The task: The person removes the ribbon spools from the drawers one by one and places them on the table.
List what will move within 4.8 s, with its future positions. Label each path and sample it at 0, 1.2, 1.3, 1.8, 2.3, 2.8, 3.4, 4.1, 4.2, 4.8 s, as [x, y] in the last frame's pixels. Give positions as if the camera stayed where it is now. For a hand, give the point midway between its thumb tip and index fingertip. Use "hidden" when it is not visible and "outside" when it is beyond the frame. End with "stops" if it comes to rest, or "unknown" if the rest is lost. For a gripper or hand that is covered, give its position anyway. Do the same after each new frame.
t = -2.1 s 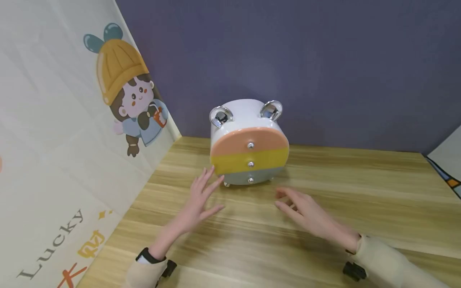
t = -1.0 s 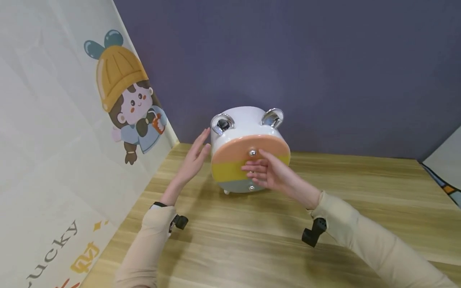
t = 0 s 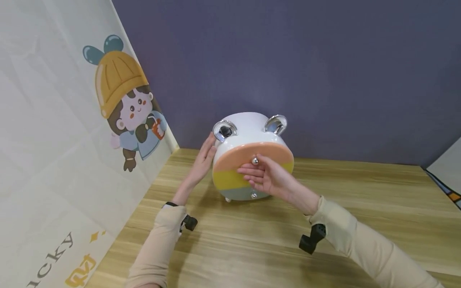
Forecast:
orange drawer with silver knob: [254, 154] [254, 160] [255, 161] [257, 167] [259, 174] [261, 177] [262, 182] [264, 189] stops
right hand: [254, 160] [256, 169] [256, 171] [260, 179] [262, 188] [265, 194] [267, 201] [268, 210] [268, 211] [289, 231]

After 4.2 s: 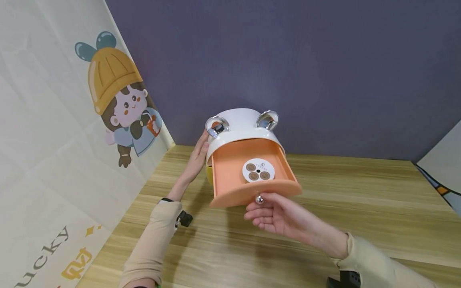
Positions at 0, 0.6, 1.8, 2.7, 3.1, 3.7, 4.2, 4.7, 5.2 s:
white ribbon spool with brown circles: [258, 171] [258, 171] [251, 171] [252, 169] [258, 162] [279, 151] [303, 155] [318, 167] [317, 186]
right hand: [257, 204] [275, 223] [255, 172] [257, 172] [265, 165] [286, 155] [308, 159] [320, 172] [320, 190]

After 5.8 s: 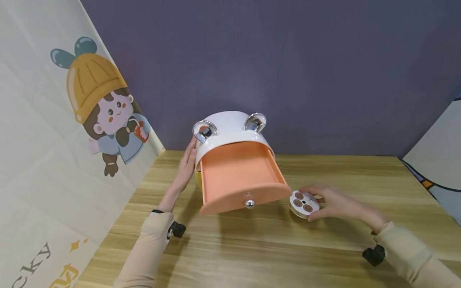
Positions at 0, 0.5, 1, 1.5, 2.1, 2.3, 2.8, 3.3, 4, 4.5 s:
white ribbon spool with brown circles: [304, 203] [299, 205] [299, 209] [298, 212] [273, 222] stops
right hand: [306, 206] [304, 213] [303, 217] [303, 219] [302, 216] [296, 220] [270, 224] [251, 208] [248, 203] [245, 195]

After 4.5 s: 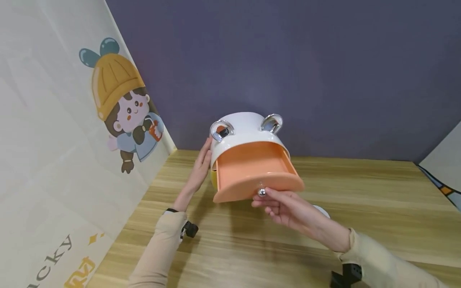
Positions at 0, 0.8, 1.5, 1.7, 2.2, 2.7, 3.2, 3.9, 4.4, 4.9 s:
orange drawer with silver knob: [257, 178] [253, 164] [250, 158] stops
yellow drawer with silver knob: [214, 179] [214, 179] [214, 179] [214, 179] [214, 179] [214, 179] [245, 174] [247, 175] [248, 175] [250, 177]
right hand: [263, 195] [257, 171] [254, 164] [253, 163] [253, 160] [257, 180] [255, 179] [254, 179] [253, 180] [254, 183]

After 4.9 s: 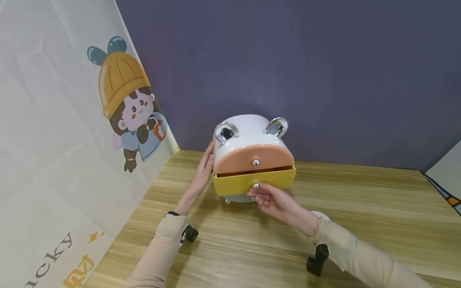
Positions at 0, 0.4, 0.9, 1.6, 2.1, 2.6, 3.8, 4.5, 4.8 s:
yellow drawer with silver knob: [254, 181] [256, 184] [257, 190] [260, 196] [261, 200] [261, 202] [260, 208] stops
right hand: [257, 187] [259, 191] [261, 199] [264, 207] [265, 213] [265, 217] [262, 239] [236, 196] [236, 195]

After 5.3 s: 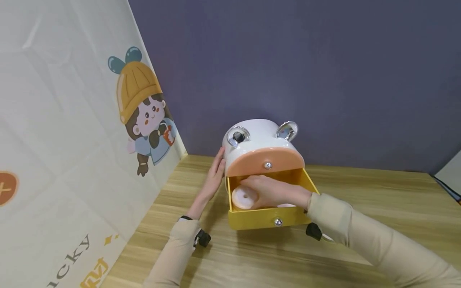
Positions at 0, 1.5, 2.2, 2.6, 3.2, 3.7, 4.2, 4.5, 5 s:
cream ribbon spool: [245, 197] [254, 189] [300, 185] [334, 185] [366, 205] [375, 225] [374, 231] stops
right hand: [245, 202] [255, 195] [298, 192] [331, 191] [362, 210] [373, 231] [375, 236] [374, 239] [373, 240]

